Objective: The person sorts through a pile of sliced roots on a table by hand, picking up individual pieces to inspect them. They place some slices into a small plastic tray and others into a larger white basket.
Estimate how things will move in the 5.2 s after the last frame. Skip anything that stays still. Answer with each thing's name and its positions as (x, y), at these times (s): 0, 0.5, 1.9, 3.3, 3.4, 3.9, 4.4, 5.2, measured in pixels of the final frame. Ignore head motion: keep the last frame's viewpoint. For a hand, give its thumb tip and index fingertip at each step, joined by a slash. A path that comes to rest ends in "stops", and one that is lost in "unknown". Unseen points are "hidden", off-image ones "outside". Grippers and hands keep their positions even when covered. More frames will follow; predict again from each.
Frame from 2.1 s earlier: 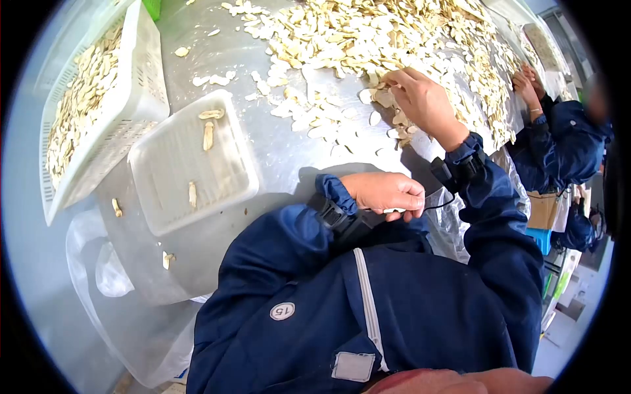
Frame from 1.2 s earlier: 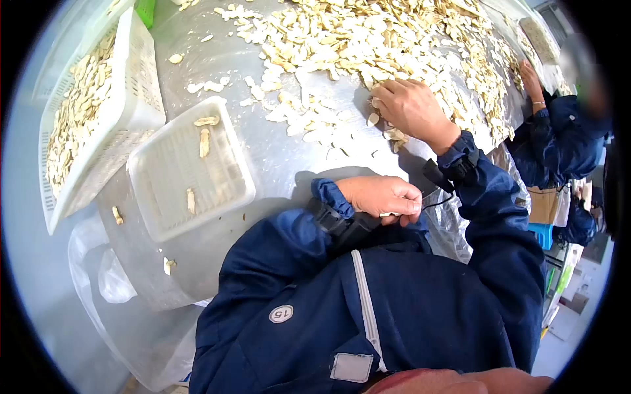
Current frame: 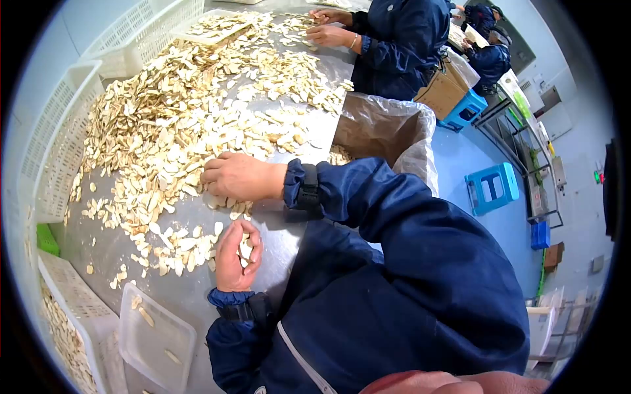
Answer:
left hand: (233, 224)/(248, 230) (240, 229)/(248, 228) (244, 229)/(253, 234) (220, 220)/(248, 222) (226, 223)/(247, 227) (241, 228)/(248, 224) (244, 231)/(250, 228) (248, 232)/(254, 229)
right hand: (225, 195)/(216, 193) (230, 194)/(221, 189) (256, 189)/(246, 183) (243, 207)/(235, 196) (243, 212)/(233, 204) (280, 141)/(278, 136) (257, 165)/(259, 159) (248, 160)/(244, 154)

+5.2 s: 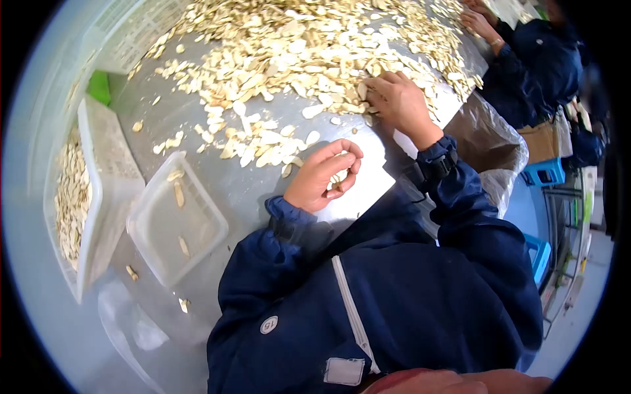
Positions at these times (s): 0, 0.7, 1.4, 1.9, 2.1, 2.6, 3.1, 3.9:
handful of root slices: (337, 179) (366, 206) (366, 199) (364, 196) (344, 182) (339, 193) (355, 208) (359, 200)
oblong pale root slice: (363, 91) (176, 213) (170, 212) stops
small round root slice: hidden hidden hidden hidden hidden (286, 130) (245, 178) (191, 252)
left hand: (352, 157)/(359, 157) (374, 221)/(380, 222) (376, 211)/(380, 216) (377, 202)/(381, 209) (349, 151)/(368, 168) (354, 168)/(363, 179) (376, 219)/(375, 218) (375, 211)/(373, 214)
right hand: (377, 91)/(374, 84) (272, 160)/(257, 151) (317, 119)/(308, 112) (321, 122)/(308, 116) (330, 111)/(322, 102) (291, 133)/(280, 127) (235, 159)/(212, 144) (305, 134)/(286, 127)

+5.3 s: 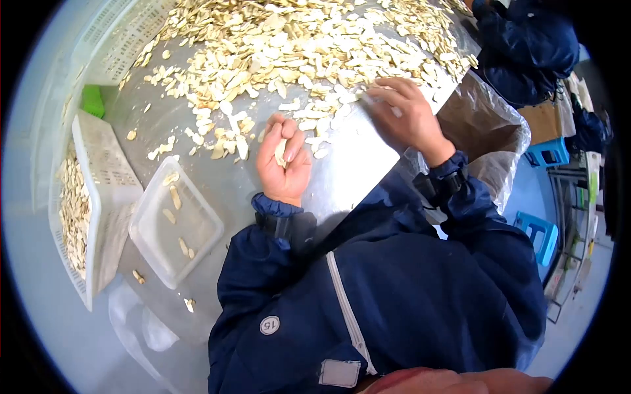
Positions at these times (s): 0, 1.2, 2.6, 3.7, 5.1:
handful of root slices: (281, 153) (321, 156) stops
left hand: (274, 127)/(278, 117) (322, 128)/(329, 122) (327, 128)/(333, 124) stops
right hand: (373, 111)/(368, 95) (430, 90)/(429, 76) (451, 90)/(449, 80) (434, 83)/(430, 70) (425, 77)/(420, 67)

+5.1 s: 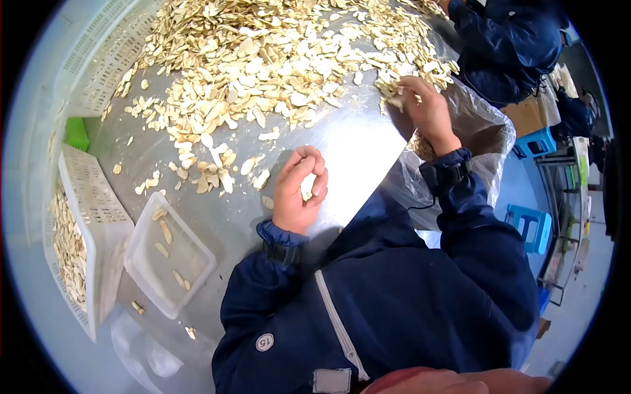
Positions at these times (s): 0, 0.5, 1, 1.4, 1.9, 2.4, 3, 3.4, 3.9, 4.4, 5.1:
small white root slice: hidden hidden hidden (361, 81) (356, 80) (372, 91) hidden hidden hidden hidden hidden
right hand: (405, 93)/(400, 83) (402, 101)/(399, 89) (370, 84)/(361, 74) (368, 86)/(370, 81) (367, 86)/(365, 82) (387, 97)/(382, 87) (412, 90)/(412, 81) (403, 115)/(405, 94) (356, 95)/(349, 70) (364, 75)/(353, 69) (336, 77)/(336, 72)

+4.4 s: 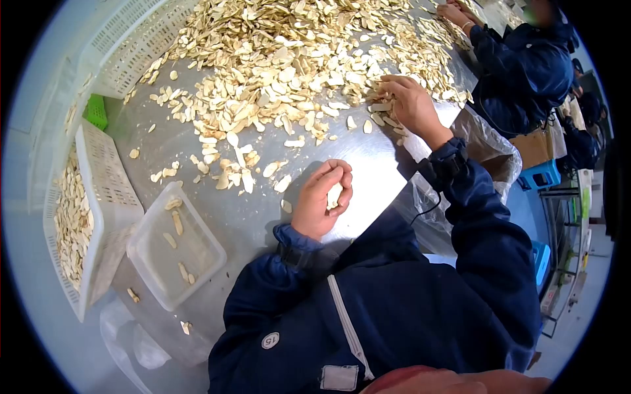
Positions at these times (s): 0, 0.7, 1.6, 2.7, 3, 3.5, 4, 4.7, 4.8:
handful of root slices: (334, 195) (334, 195) (336, 192) (340, 194) (341, 194) (342, 194) (343, 193) stops
short pale root slice: hidden hidden hidden hidden hidden hidden (342, 103) (174, 216) (177, 245)
right hand: (389, 97)/(380, 90) (364, 96)/(364, 91) (344, 92)/(341, 87) (347, 109)/(345, 101) (349, 110)/(348, 100) (342, 101)/(341, 96) (337, 109)/(339, 101) (206, 172)/(195, 151) (239, 149)/(235, 134)

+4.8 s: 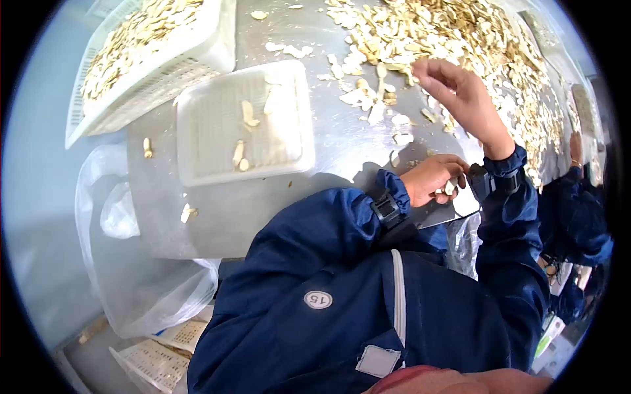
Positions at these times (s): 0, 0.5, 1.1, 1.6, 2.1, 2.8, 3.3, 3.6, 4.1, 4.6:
broad white root slice: hidden hidden hidden hidden hidden hidden (501, 123) (509, 142) (492, 149) (453, 176)
right hand: (424, 85)/(417, 70) (480, 126)/(480, 118) (482, 136)/(483, 124) (498, 159)/(501, 149) (520, 171)/(523, 165) (520, 158)/(521, 151) (505, 128)/(505, 126) (511, 148)/(512, 142) (498, 161)/(495, 150) (508, 167)/(511, 157)

